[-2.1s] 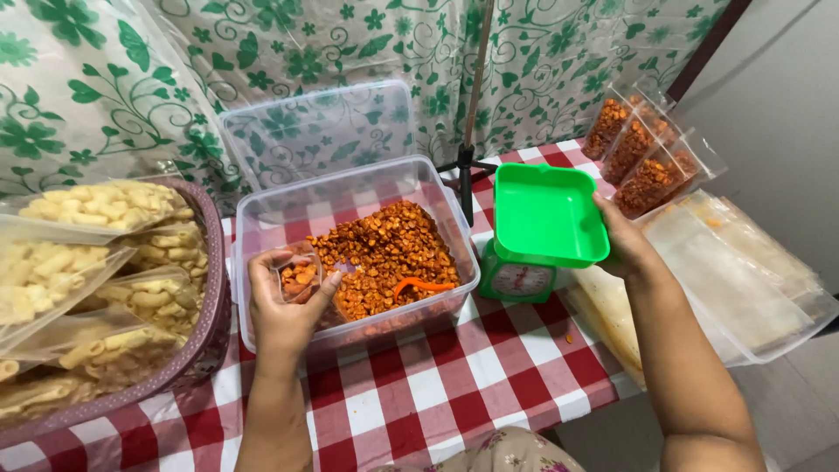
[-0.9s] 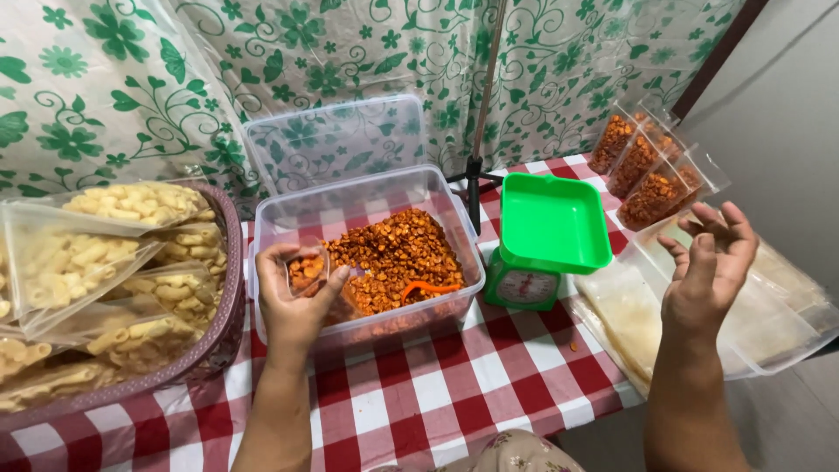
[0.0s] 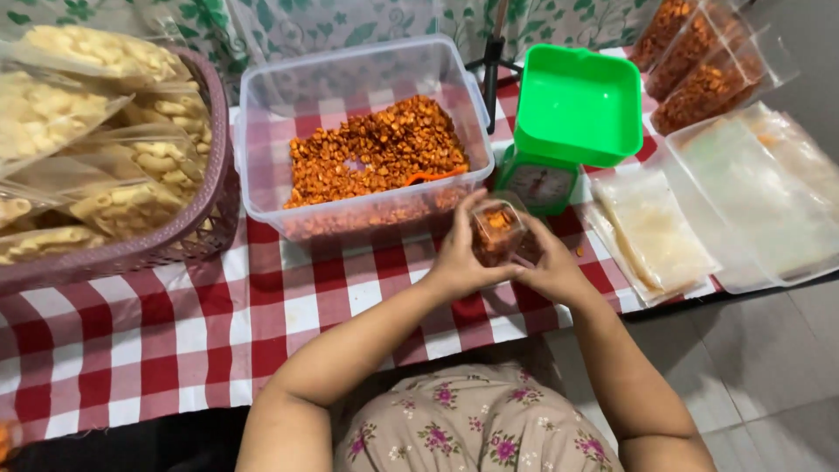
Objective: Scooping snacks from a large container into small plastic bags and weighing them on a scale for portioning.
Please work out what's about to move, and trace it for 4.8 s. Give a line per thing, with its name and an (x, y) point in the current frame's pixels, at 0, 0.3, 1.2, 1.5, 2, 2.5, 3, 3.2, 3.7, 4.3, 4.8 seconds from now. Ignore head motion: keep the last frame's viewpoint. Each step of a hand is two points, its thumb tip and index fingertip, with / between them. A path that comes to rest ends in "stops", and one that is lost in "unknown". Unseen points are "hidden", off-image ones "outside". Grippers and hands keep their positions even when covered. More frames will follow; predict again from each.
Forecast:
clear zip bag of orange snacks: (498, 231) (494, 231) (496, 225) (500, 223) (502, 225) (502, 227) (499, 238) (499, 236) (501, 236) (499, 239) (500, 254)
left hand: (525, 277)/(483, 191) (508, 256)/(501, 200) (518, 240)/(512, 204) (517, 241)/(511, 201) (524, 242)/(516, 190) (523, 237)/(516, 191) (514, 223)/(509, 210) (513, 222)/(510, 216) (500, 218)/(502, 215) (500, 212)/(499, 216) (511, 214)/(510, 208)
right hand: (501, 269)/(508, 207) (492, 262)/(494, 215) (483, 262)/(493, 242) (485, 276)/(493, 230) (500, 257)/(514, 194) (503, 249)/(518, 188) (512, 229)/(510, 215) (512, 226)/(510, 220) (516, 226)/(514, 218) (512, 222)/(513, 207) (517, 232)/(505, 221)

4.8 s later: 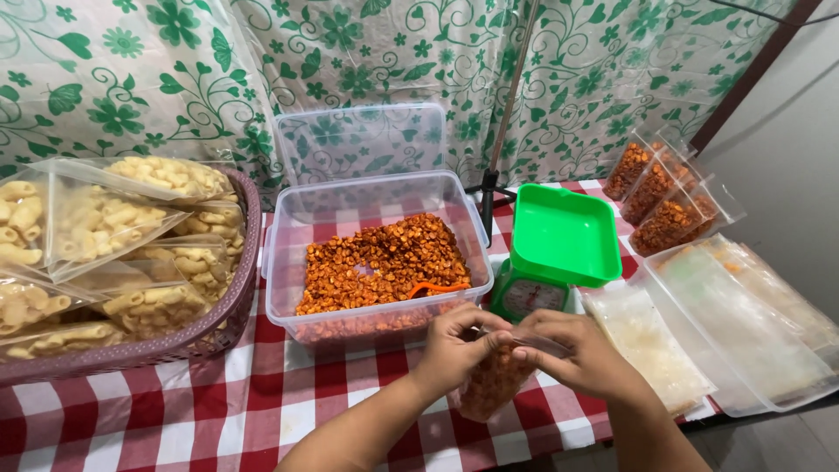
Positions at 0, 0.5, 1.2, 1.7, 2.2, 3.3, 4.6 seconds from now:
clear zip bag of orange snacks: (498, 372) (657, 243) (593, 222) (570, 229) (570, 229) (580, 209) (468, 342)
left hand: (509, 336)/(507, 329) (451, 310)/(472, 290) (519, 374)/(523, 344) (522, 379)/(525, 346) (518, 387)/(523, 359) (509, 369)/(515, 344) (497, 368)/(459, 316)
right hand: (515, 354)/(503, 343) (746, 238)/(735, 210) (649, 216)/(673, 183) (621, 233)/(662, 219) (649, 267)/(686, 255) (631, 181)/(625, 187) (491, 374)/(485, 294)

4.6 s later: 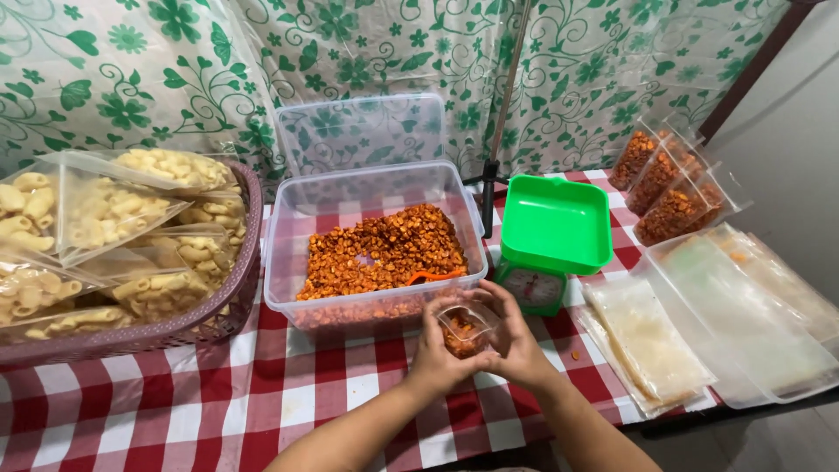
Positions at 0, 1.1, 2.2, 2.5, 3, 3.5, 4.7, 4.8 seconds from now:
clear zip bag of orange snacks: (463, 329) (475, 344) (474, 248) (469, 242) (475, 247) (480, 235) (465, 245) (455, 242)
left hand: (492, 355)/(455, 304) (497, 353)/(480, 321) (283, 307)/(240, 257) (245, 297)/(212, 256) (249, 293)/(217, 254) (261, 288)/(227, 250) (313, 282)/(283, 239) (326, 283)/(302, 237)
right hand: (482, 360)/(480, 282) (461, 401)/(487, 294) (450, 257)/(447, 214) (444, 259)/(444, 217) (449, 267)/(452, 229) (460, 251)/(460, 209) (446, 252)/(460, 194) (435, 253)/(444, 192)

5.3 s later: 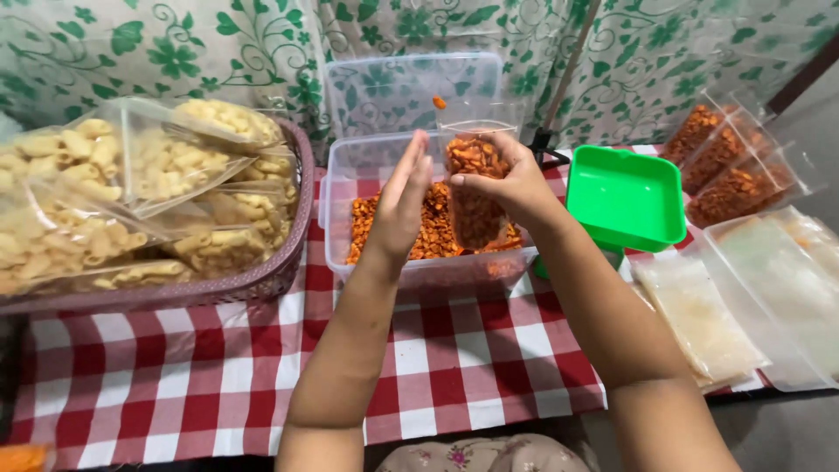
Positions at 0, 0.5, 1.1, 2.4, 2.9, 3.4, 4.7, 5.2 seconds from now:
clear zip bag of orange snacks: (477, 181) (474, 184) (520, 287) (642, 156) (642, 160) (642, 160) (502, 270) (556, 216)
left hand: (426, 162)/(418, 132) (452, 156)/(437, 132) (548, 275)/(546, 238) (521, 310)/(520, 287) (519, 310)/(519, 295) (526, 309)/(527, 295) (513, 271)/(492, 223) (399, 272)/(378, 196)
right hand: (452, 182)/(464, 137) (448, 183)/(454, 141) (527, 291)/(526, 245) (683, 105)/(686, 111) (699, 184)/(753, 164) (688, 150)/(724, 112) (541, 313)/(537, 223) (532, 223)/(531, 153)

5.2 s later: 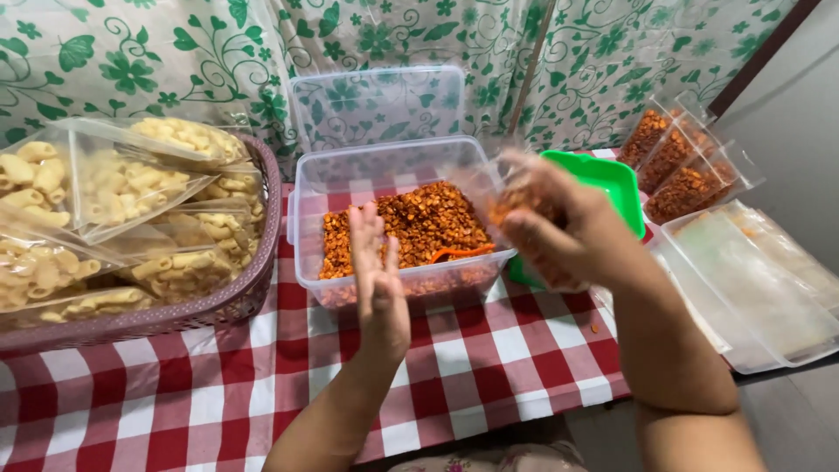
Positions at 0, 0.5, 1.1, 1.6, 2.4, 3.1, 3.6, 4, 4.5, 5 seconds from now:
clear zip bag of orange snacks: (524, 220) (489, 210) (523, 188) (495, 249) (600, 158) (600, 178) stops
left hand: (372, 284)/(349, 209) (332, 293)/(314, 220) (358, 280)/(343, 211) (500, 266)/(471, 204) (482, 270)/(455, 210) (477, 318)/(467, 276) (477, 321)/(470, 284) (481, 317)/(479, 283) stops
right hand: (502, 229)/(497, 160) (464, 215)/(464, 181) (526, 171)/(529, 121) (506, 242)/(496, 200) (639, 141)/(639, 103) (630, 156)/(655, 127) (657, 181)/(691, 147) (646, 185)/(676, 152) (634, 180)/(662, 148) (609, 166)/(633, 126)

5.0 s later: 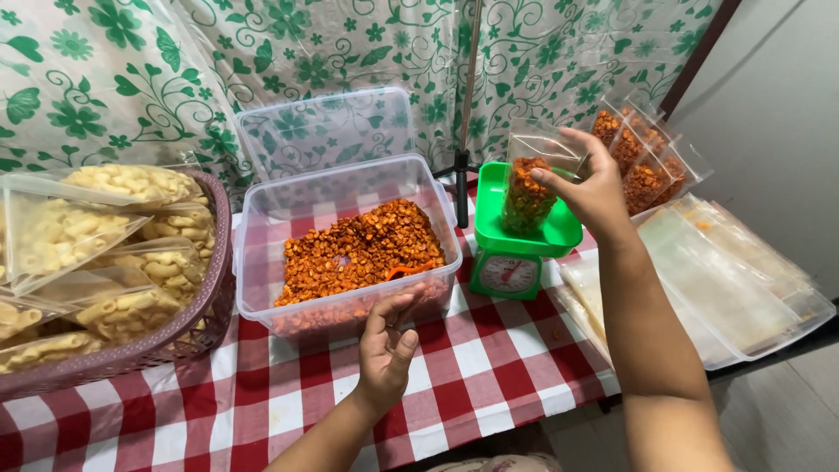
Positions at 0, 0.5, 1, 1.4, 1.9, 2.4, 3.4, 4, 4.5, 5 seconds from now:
clear zip bag of orange snacks: (531, 187) (521, 250) (455, 333) stops
left hand: (412, 334)/(412, 300) (425, 334)/(423, 294) (452, 328)/(451, 311) (448, 321)/(452, 316) (448, 318)/(448, 318) (447, 318)/(449, 318) (443, 318)/(444, 318) (438, 322)/(434, 324) (433, 325)/(429, 326) (430, 326)/(426, 327)
right hand: (536, 174)/(559, 132) (553, 226)/(539, 209) (463, 337)/(460, 307) (460, 321)/(462, 309) (459, 321)/(462, 302) (455, 320)/(465, 302) (461, 322)/(468, 296) (469, 324)/(474, 302) stops

